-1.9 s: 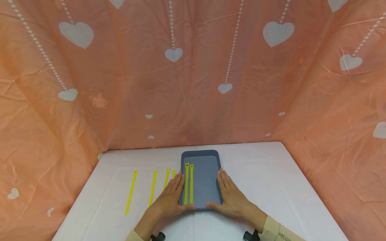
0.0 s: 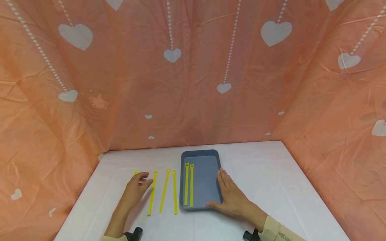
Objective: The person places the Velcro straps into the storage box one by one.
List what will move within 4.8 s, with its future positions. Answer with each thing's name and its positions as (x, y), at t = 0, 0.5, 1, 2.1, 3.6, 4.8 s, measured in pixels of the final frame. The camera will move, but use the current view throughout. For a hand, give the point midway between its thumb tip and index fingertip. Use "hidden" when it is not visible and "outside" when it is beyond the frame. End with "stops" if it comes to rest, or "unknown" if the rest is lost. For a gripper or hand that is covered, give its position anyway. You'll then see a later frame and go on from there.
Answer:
yellow Velcro strap: (135, 173) (135, 173) (135, 173) (135, 173) (129, 191) (130, 189)
left hand: (148, 177) (139, 176) (134, 176) (132, 175) stops

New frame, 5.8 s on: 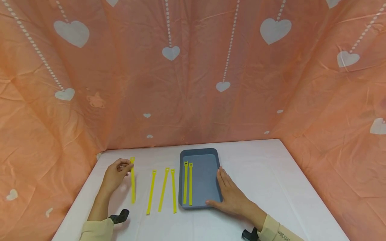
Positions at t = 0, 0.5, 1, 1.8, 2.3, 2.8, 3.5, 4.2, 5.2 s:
yellow Velcro strap: (133, 181) (139, 172) (149, 163) (170, 162) (184, 164) (195, 170) (204, 174) (209, 175) (214, 177)
left hand: (129, 164) (132, 156) (141, 151) (163, 150) (178, 152) (189, 155) (199, 157) (204, 159) (208, 163)

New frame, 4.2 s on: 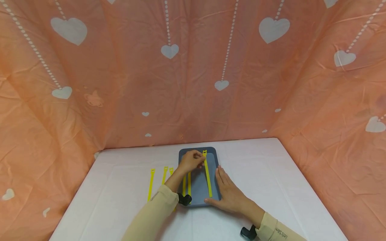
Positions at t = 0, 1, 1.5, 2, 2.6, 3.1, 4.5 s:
yellow Velcro strap: (207, 173) (212, 175) (214, 176) stops
left hand: (203, 158) (207, 161) (207, 163) (208, 163) (208, 164) (207, 163) (181, 158)

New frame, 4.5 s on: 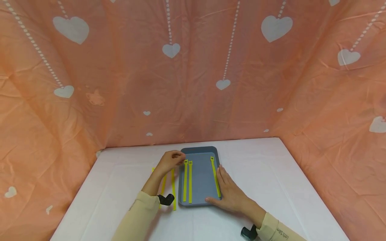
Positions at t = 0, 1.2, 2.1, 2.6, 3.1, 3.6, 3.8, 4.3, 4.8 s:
yellow Velcro strap: (153, 169) (153, 169) (153, 169) (153, 169) (153, 169) (152, 189) stops
left hand: (182, 157) (154, 162) (150, 169) stops

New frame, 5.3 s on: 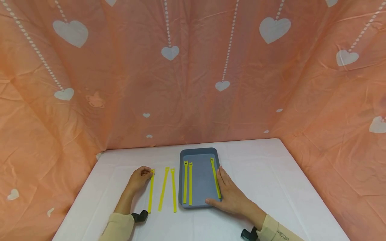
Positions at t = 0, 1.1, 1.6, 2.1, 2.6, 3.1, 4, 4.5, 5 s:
yellow Velcro strap: (151, 191) (151, 182) (154, 174) (159, 170) (169, 167) (183, 167) (195, 171) (201, 174) (204, 176)
left hand: (149, 173) (147, 162) (148, 154) (151, 151) (161, 148) (175, 149) (188, 154) (195, 156) (199, 158)

